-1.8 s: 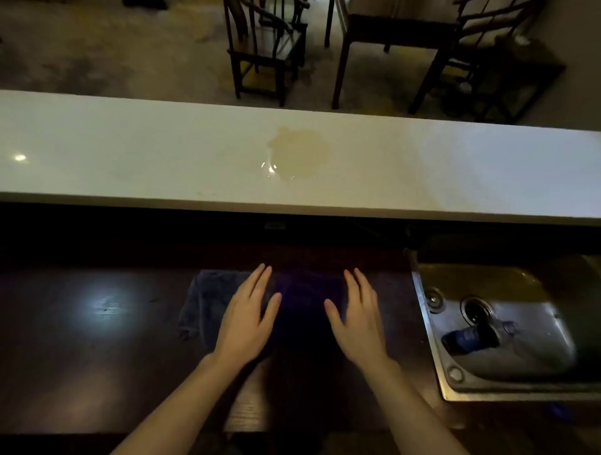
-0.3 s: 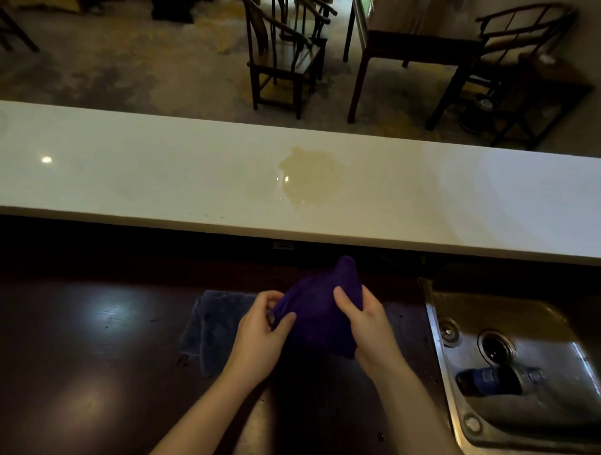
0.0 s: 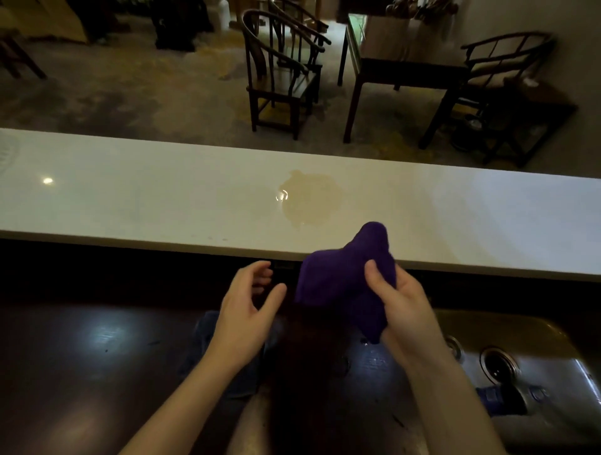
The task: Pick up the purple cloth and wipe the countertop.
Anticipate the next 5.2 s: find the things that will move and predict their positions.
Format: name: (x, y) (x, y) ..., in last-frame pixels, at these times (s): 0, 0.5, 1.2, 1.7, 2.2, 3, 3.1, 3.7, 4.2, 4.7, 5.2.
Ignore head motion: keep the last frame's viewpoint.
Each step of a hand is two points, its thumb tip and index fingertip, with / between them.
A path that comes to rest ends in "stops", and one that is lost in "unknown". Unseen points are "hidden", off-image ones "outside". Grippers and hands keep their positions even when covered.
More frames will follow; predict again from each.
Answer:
purple cloth: (349, 277) (436, 190) (341, 217) (258, 215) (319, 209) (340, 181) (323, 178) (214, 193) (252, 210) (364, 199) (343, 186)
left hand: (281, 287)/(272, 265) (234, 246)/(218, 224) (227, 246)/(212, 227) (224, 247)/(204, 225) (224, 247)/(205, 228) (209, 257)/(196, 236) (203, 257)/(191, 237) (189, 256)/(179, 238) (187, 257)/(177, 239) (192, 257)/(182, 239) (200, 258)/(192, 237)
right hand: (367, 264)/(352, 253) (438, 181)/(446, 167) (315, 222)/(321, 202) (234, 241)/(231, 214) (302, 225)/(300, 204) (317, 183)/(324, 175) (300, 182)/(306, 173) (193, 215)/(190, 202) (249, 239)/(232, 217) (349, 213)/(350, 197) (317, 189)/(321, 179)

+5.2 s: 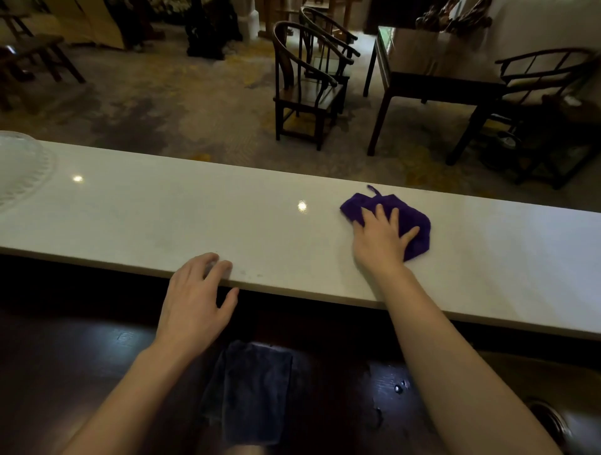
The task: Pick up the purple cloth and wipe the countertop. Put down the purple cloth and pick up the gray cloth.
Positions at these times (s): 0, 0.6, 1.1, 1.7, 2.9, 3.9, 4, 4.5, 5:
purple cloth: (389, 221) (278, 250) (347, 249) (381, 246) (362, 409) (350, 431) stops
gray cloth: (251, 392) (251, 392) (251, 392) (251, 392) (251, 392) (251, 392) (251, 392) (251, 395) (251, 378)
left hand: (232, 294)/(226, 270) (229, 298)/(225, 267) (227, 298)/(226, 270) (244, 299)/(238, 275) (339, 369)/(339, 362) (261, 397)/(252, 367) (239, 398)/(230, 369) (238, 387)/(228, 385) (229, 367)/(230, 357)
right hand: (358, 221)/(362, 210) (259, 282)/(249, 256) (329, 270)/(325, 244) (390, 246)/(382, 233) (386, 377)/(377, 367) (333, 391)/(347, 366) (308, 387)/(320, 363) (257, 374)/(271, 376) (269, 359)/(263, 357)

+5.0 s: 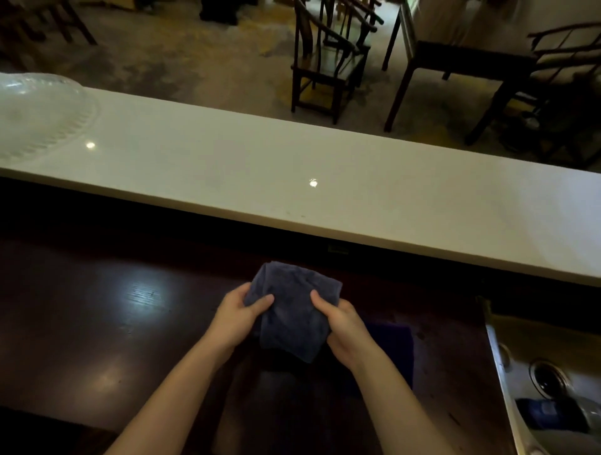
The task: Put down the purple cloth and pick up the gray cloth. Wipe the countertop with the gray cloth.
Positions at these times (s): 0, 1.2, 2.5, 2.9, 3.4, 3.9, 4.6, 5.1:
gray cloth: (293, 308) (585, 189) (299, 189) (303, 160) (428, 164) (485, 185) (306, 166) (366, 171)
left hand: (271, 298)/(271, 291) (274, 218)/(255, 204) (257, 228)/(253, 198) (257, 230)/(251, 201) (255, 231)/(251, 202) (257, 232)/(252, 201) stops
right hand: (309, 292)/(301, 292) (555, 199)/(556, 191) (271, 215)/(268, 179) (283, 172)/(278, 145) (408, 174)/(407, 151) (455, 186)/(457, 174) (277, 180)/(271, 161) (356, 193)/(342, 169)

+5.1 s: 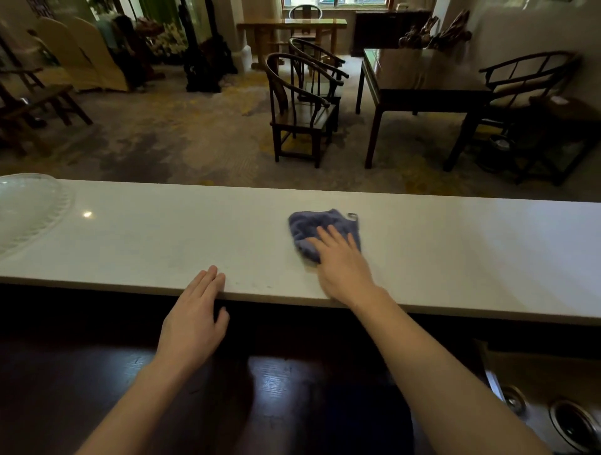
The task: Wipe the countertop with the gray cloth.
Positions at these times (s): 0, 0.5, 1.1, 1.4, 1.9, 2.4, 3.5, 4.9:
gray cloth: (325, 236) (435, 259) (275, 267) (255, 245) (341, 213) (374, 222) (319, 339) (293, 420)
left hand: (223, 310)/(220, 274) (225, 314)/(219, 275) (223, 316)/(218, 275) (223, 315)/(218, 273) (223, 312)/(221, 272) (235, 303)/(222, 270) (288, 314)/(292, 296) (272, 400)/(257, 373)
right hand: (323, 254)/(307, 231) (412, 274)/(415, 241) (253, 295)/(250, 256) (242, 264)/(233, 232) (325, 228)/(324, 209) (371, 212)/(362, 209) (346, 287)/(330, 280) (315, 407)/(324, 380)

